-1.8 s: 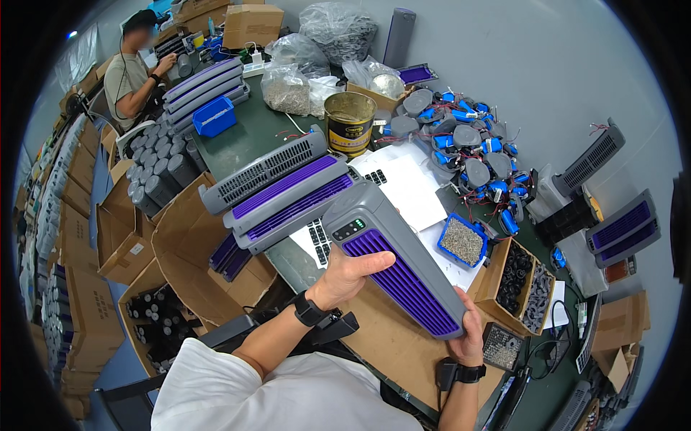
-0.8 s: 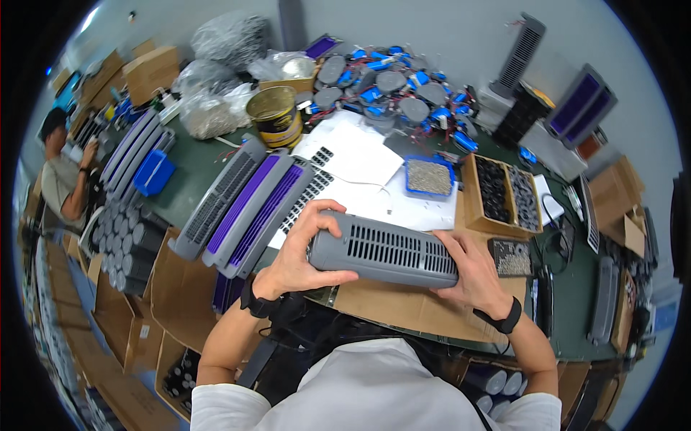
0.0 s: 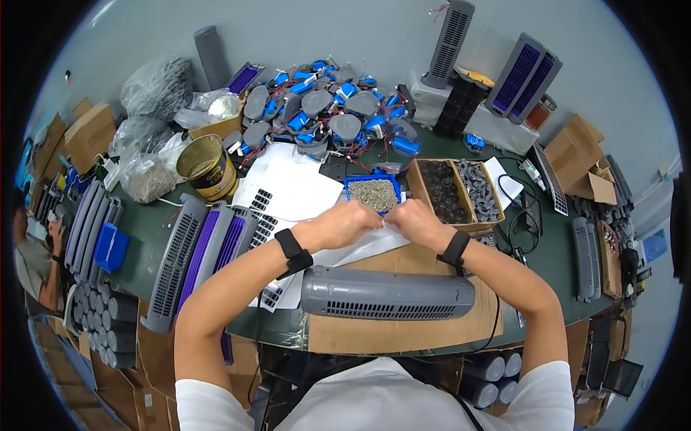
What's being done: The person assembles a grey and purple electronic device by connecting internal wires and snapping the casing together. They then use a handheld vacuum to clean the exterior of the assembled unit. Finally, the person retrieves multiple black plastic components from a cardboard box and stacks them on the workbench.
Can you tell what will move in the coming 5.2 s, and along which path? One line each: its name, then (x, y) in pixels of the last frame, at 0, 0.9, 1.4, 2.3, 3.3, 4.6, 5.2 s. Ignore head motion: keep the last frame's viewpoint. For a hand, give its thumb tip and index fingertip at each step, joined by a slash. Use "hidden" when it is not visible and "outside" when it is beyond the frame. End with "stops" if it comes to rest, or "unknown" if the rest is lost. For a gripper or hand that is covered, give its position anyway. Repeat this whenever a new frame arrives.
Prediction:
left hand: (369, 228)/(378, 226) (337, 228)/(349, 223) (295, 311)/(295, 296) (321, 316)/(313, 322) (312, 250)/(307, 244) (360, 241)/(368, 237) (355, 233)/(355, 230)
right hand: (395, 222)/(388, 220) (370, 242)/(365, 239) (336, 261)/(328, 255) (331, 265)/(320, 256) (388, 223)/(388, 219) (405, 259)/(403, 247) (400, 275)/(397, 257)

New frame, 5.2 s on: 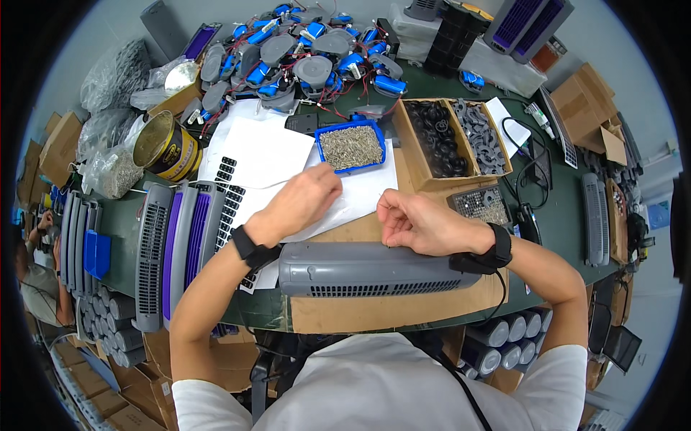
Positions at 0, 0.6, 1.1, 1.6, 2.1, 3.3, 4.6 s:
left hand: (335, 193)/(334, 190) (349, 303)/(350, 297) (381, 294)/(378, 297) (376, 290)/(364, 292) (326, 149)/(322, 140) (325, 136)/(331, 126) (446, 230)/(444, 216)
right hand: (390, 241)/(385, 221) (391, 237)/(381, 216) (388, 239)/(378, 219) (393, 238)/(381, 219) (359, 152)/(367, 139) (393, 129)/(389, 126) (449, 285)/(464, 285)

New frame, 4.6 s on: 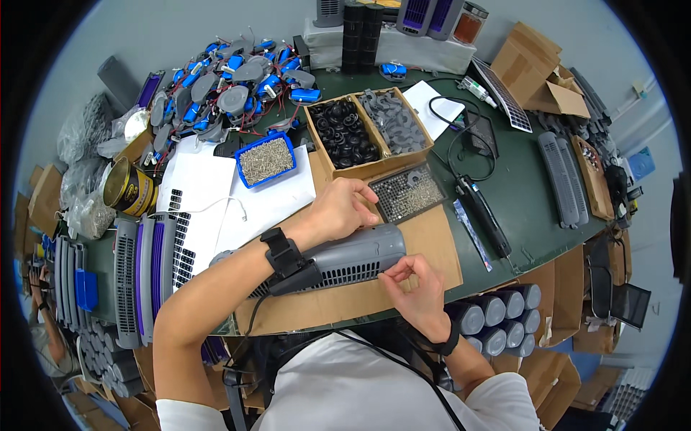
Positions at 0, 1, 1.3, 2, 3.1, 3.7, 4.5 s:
grey and purple tower fan: (318, 264) (309, 262) (301, 255) stops
black corded electric screwdriver: (484, 217) (477, 205) (507, 210) (415, 242) (395, 264) (328, 285) (243, 301)
left hand: (371, 219)/(368, 206) (338, 291)/(343, 230) (333, 280)/(335, 219) (340, 257)/(360, 214) (348, 253)/(364, 220) (274, 279)/(288, 231) (280, 267)/(294, 239)
right hand: (384, 274)/(398, 271) (472, 207)/(485, 193) (496, 186)/(500, 179) (499, 263)/(411, 204) (454, 292)/(393, 246) (463, 315)/(334, 242) (264, 298)/(279, 279)

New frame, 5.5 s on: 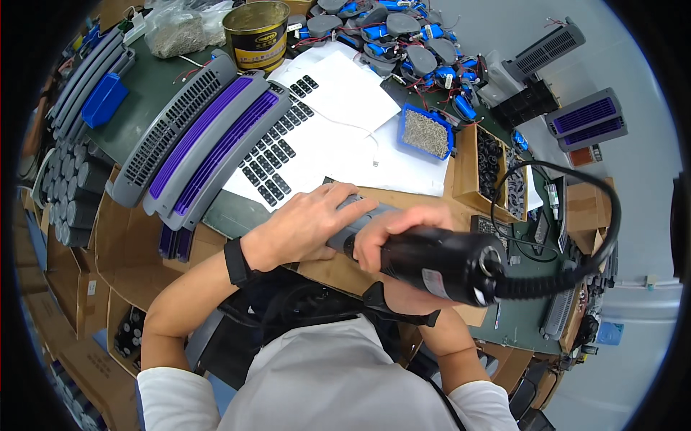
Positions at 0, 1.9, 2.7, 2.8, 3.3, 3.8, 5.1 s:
grey and purple tower fan: (373, 232) (395, 249) (386, 249) (384, 248) (390, 248) (394, 246) (381, 261)
black corded electric screwdriver: (426, 260) (550, 242) (501, 200) (501, 204) (505, 191) (440, 95) (368, 134)
left hand: (332, 244)/(373, 202) (374, 279)/(424, 226) (351, 263)/(380, 217) (351, 264)/(378, 219) (351, 266)/(389, 198) (333, 251)/(347, 181) (318, 258)/(310, 206)
right hand: (417, 272)/(393, 227) (578, 267)/(530, 223) (506, 211)/(465, 192) (499, 212)/(460, 200) (547, 225)/(458, 183) (493, 121)/(388, 104) (426, 156)/(330, 134)

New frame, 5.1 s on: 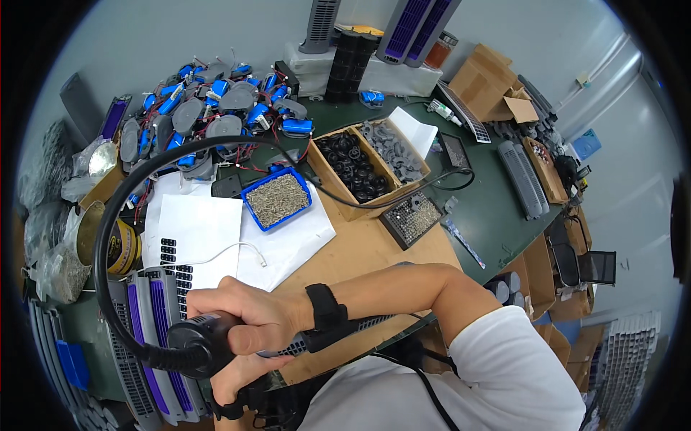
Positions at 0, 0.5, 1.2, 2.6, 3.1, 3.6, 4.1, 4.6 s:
grey and purple tower fan: (337, 321) (337, 320) (327, 314) (344, 293) (342, 296) (354, 296) (577, 336) (497, 340)
black corded electric screwdriver: (207, 340) (213, 325) (360, 138) (474, 217) stops
left hand: (291, 363)/(254, 328) (291, 361)/(252, 325) (284, 358)/(251, 312) (239, 296)/(275, 308) (240, 303)/(271, 292) (225, 310)/(258, 310) (255, 314)/(256, 301) (242, 308)/(243, 296)
right hand: (241, 344)/(197, 336) (252, 325)/(212, 319) (348, 133)/(310, 147) (425, 260)/(411, 252) (425, 256)/(411, 251) (429, 287)/(431, 249) (591, 363)/(605, 360) (500, 337)/(516, 337)

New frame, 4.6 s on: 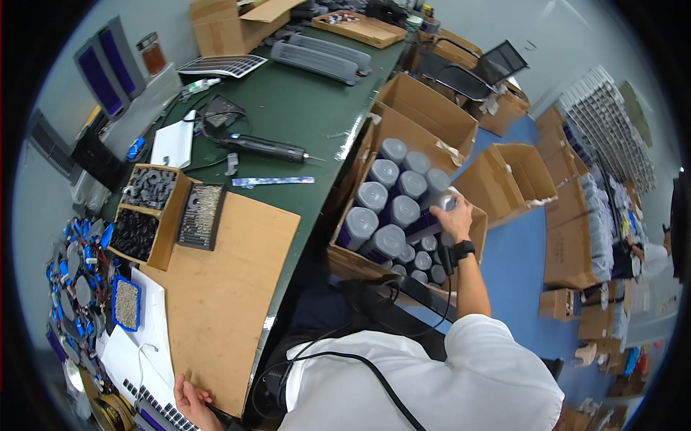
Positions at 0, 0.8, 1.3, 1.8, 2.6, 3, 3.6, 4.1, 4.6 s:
grey vented casing half: (314, 62) (314, 62) (286, 99) (235, 183) (221, 305) stops
left hand: (184, 382)/(181, 372) (195, 382)/(191, 376) (192, 379)/(186, 373) outside outside unknown
right hand: (433, 209)/(454, 194) (325, 75)/(341, 52) (328, 65)/(335, 57) (224, 204)/(224, 201) (233, 365)/(229, 364) (262, 337)/(261, 332) (291, 327)/(286, 321) (299, 304)/(288, 297) (280, 286)/(269, 282)

